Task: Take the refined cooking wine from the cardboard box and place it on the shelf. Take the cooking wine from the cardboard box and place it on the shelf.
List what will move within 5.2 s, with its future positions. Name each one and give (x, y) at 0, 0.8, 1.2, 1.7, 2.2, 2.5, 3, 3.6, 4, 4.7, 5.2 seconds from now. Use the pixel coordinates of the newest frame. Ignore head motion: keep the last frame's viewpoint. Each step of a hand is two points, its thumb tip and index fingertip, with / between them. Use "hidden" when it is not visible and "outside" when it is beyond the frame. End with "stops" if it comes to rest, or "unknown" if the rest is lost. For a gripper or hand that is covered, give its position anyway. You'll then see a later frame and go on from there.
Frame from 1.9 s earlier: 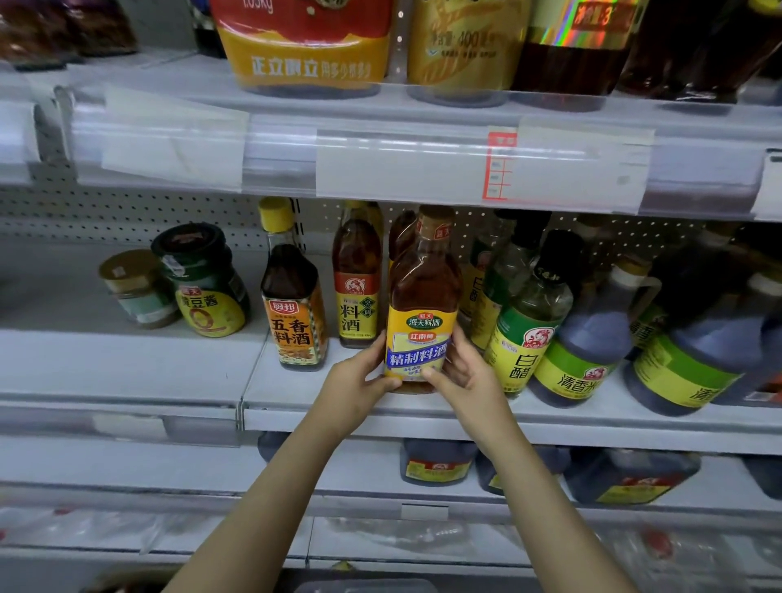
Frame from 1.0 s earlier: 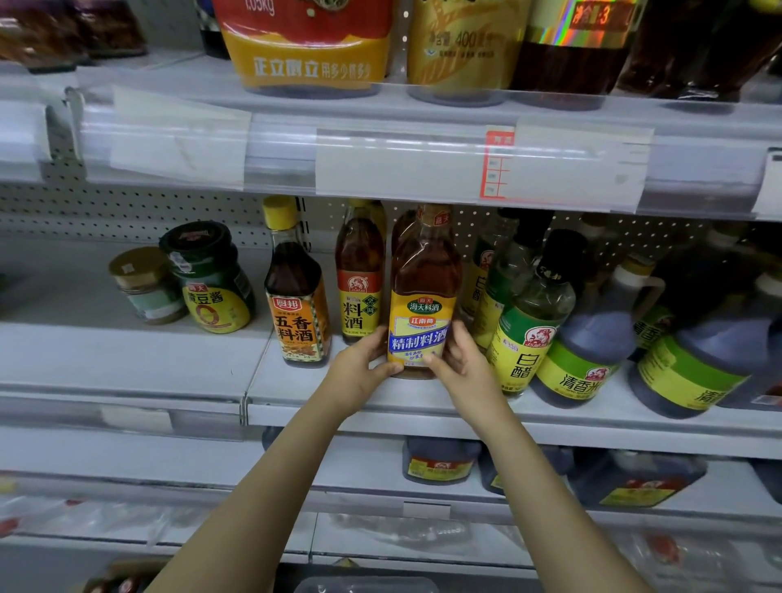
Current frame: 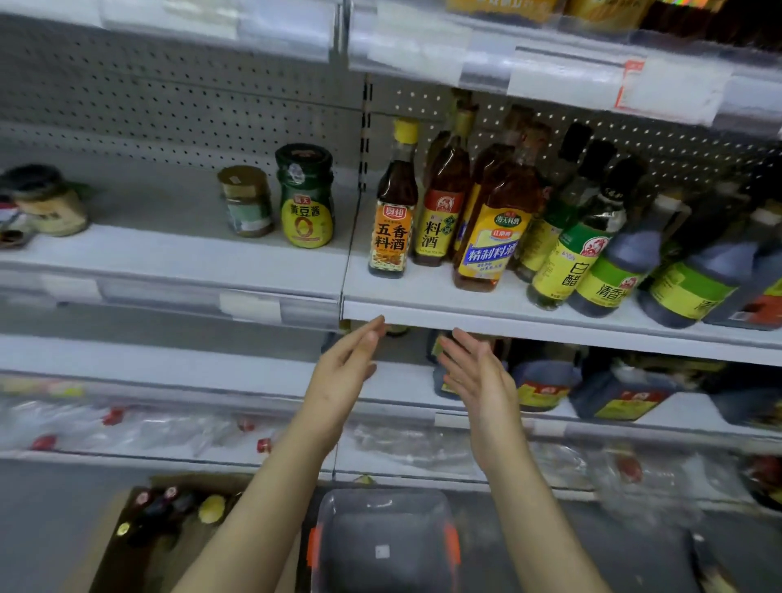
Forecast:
gold-capped cooking wine bottle with red and yellow label: (132, 532) (132, 532) (132, 532) (132, 532) (132, 532) (132, 532) (143, 532) (86, 523) (19, 487) (179, 562) outside
left hand: (372, 333)/(385, 317) outside outside outside outside (81, 586)/(79, 559) (125, 539)/(128, 519) (42, 506)/(51, 495) outside outside/(142, 585) outside
right hand: (476, 343)/(449, 331) (424, 580)/(379, 559) outside outside (78, 574)/(89, 549) (135, 561)/(144, 540) (178, 569)/(184, 548) (61, 555)/(80, 518) outside outside/(126, 579) outside/(415, 586)

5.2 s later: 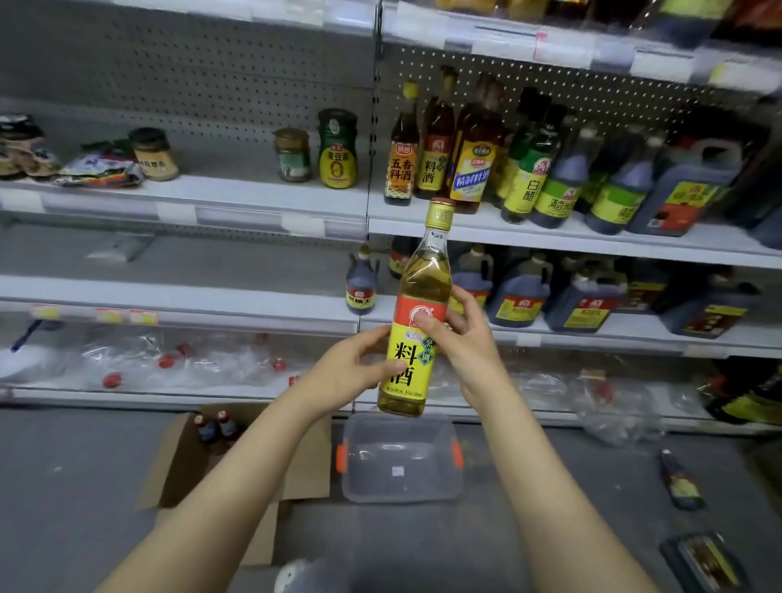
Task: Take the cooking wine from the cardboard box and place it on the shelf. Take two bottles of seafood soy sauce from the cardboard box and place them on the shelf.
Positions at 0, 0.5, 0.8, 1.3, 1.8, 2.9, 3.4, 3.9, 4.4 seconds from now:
gold-capped cooking wine bottle with red and yellow label: (418, 315) (424, 244) (434, 201) (438, 181) (437, 174) (439, 165) stops
left hand: (410, 361)/(407, 327) (410, 268)/(411, 241) (420, 221)/(423, 199) (432, 190)/(430, 165) (433, 189)/(425, 163) (426, 178)/(420, 173) (359, 159)/(363, 156) (293, 242)/(305, 233) (122, 327)/(140, 315)
right hand: (413, 318)/(432, 290) (417, 230)/(424, 210) (428, 182)/(442, 164) (439, 162)/(457, 141) (440, 163)/(454, 149) (447, 172)/(448, 188) (421, 158)/(407, 156) (396, 220)/(371, 217) (243, 284)/(225, 289)

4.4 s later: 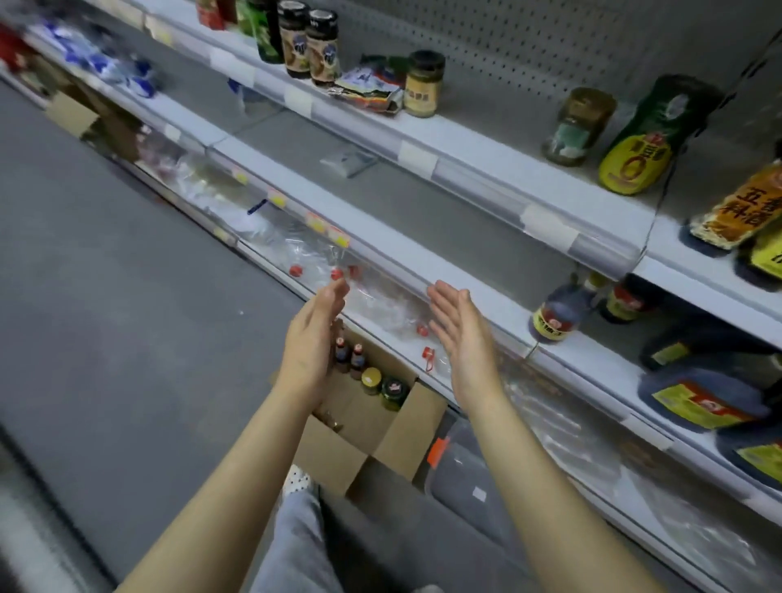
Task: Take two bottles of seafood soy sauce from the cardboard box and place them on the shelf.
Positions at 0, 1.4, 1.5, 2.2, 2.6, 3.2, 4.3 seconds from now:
dark sauce bottle with red cap and blue label: (342, 356) (340, 352) (340, 352) (336, 366) (322, 366) (289, 249) (519, 281)
dark sauce bottle with red cap and blue label: (357, 362) (349, 358) (349, 358) (346, 368) (351, 369) (335, 195) outside
left hand: (328, 290)/(346, 278) (342, 346)/(338, 334) (343, 347)/(338, 335) (340, 361)/(336, 350) (325, 346)/(323, 345) (299, 202)/(294, 210) (638, 139)/(653, 124)
right hand: (458, 293)/(433, 284) (351, 354)/(357, 345) (349, 355)/(356, 345) (347, 369)/(354, 360) (354, 357)/(357, 357) (355, 166)/(359, 171) outside

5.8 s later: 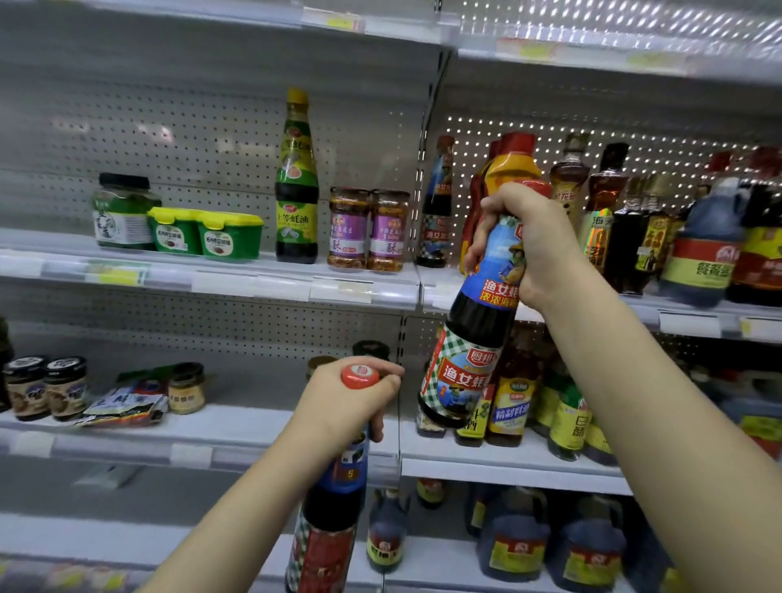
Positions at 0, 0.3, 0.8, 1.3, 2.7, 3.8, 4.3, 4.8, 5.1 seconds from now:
dark sauce bottle with red cap and blue label: (334, 492) (397, 385) (403, 309) (394, 309) (399, 322) (395, 328) stops
dark sauce bottle with red cap and blue label: (483, 315) (501, 258) (464, 187) (448, 205) (445, 202) stops
left hand: (393, 376)/(404, 373) (460, 275)/(447, 294) (447, 227)/(458, 209) (435, 233)/(438, 210) (435, 244)/(435, 224) (433, 253)/(431, 233) (430, 253)/(430, 237) stops
right hand: (477, 209)/(489, 222) (501, 160)/(509, 172) (455, 107)/(462, 117) (436, 136)/(443, 141) (442, 251)/(452, 212) (441, 245)/(442, 207) (441, 238)/(439, 205) (437, 240)/(440, 211) (409, 314)/(415, 304)

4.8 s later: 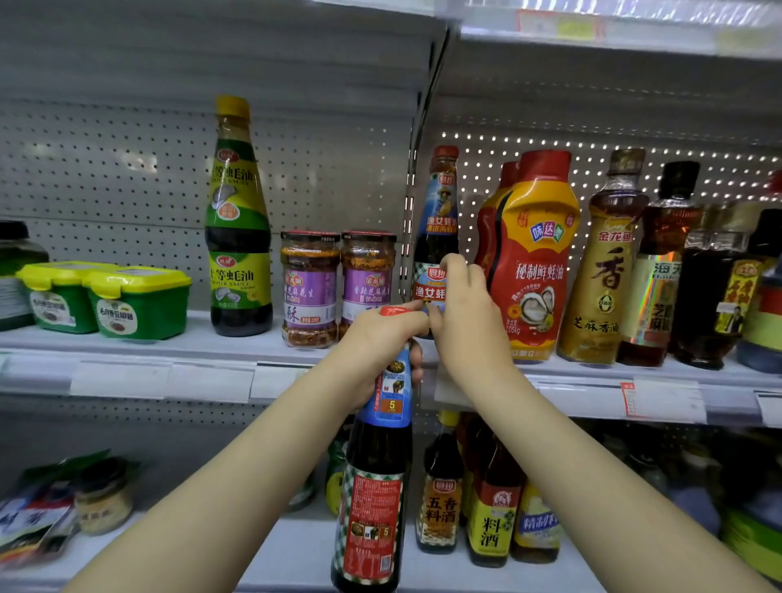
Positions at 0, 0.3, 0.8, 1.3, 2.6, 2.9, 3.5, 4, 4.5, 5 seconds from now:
dark sauce bottle with red cap and blue label: (379, 450) (380, 451) (421, 431) (475, 355) (441, 253) (446, 256) (445, 255) (449, 255) (447, 254) (447, 262)
left hand: (430, 329)/(430, 303) (426, 328)/(430, 304) (469, 283)/(449, 281) (472, 397)/(480, 358) (444, 290)/(434, 237) (450, 291)/(430, 241) (440, 304)/(447, 277) (441, 309)/(437, 269) (443, 300)/(416, 245) (445, 305)/(424, 247)
right hand: (437, 302)/(439, 262) (398, 435)/(407, 420) (381, 502)/(436, 390) (489, 459)/(494, 344) (449, 284)/(461, 229) (450, 287)/(467, 237) (441, 330)/(465, 286) (448, 326)/(471, 285) (449, 324)/(466, 295) (478, 327)/(481, 294)

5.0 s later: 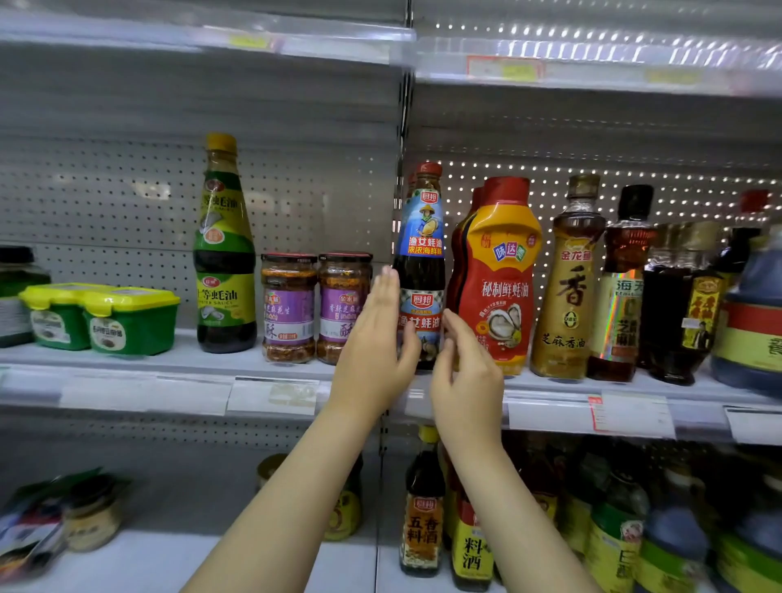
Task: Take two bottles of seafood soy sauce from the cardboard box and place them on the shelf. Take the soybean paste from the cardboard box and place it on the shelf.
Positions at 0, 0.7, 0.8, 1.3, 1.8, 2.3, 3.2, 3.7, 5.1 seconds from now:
left hand: (412, 321)/(391, 266) (370, 537)/(346, 469) outside/(311, 543) outside unknown
right hand: (444, 341)/(448, 310) (483, 508)/(462, 456) (461, 574)/(440, 524) outside outside outside outside outside outside

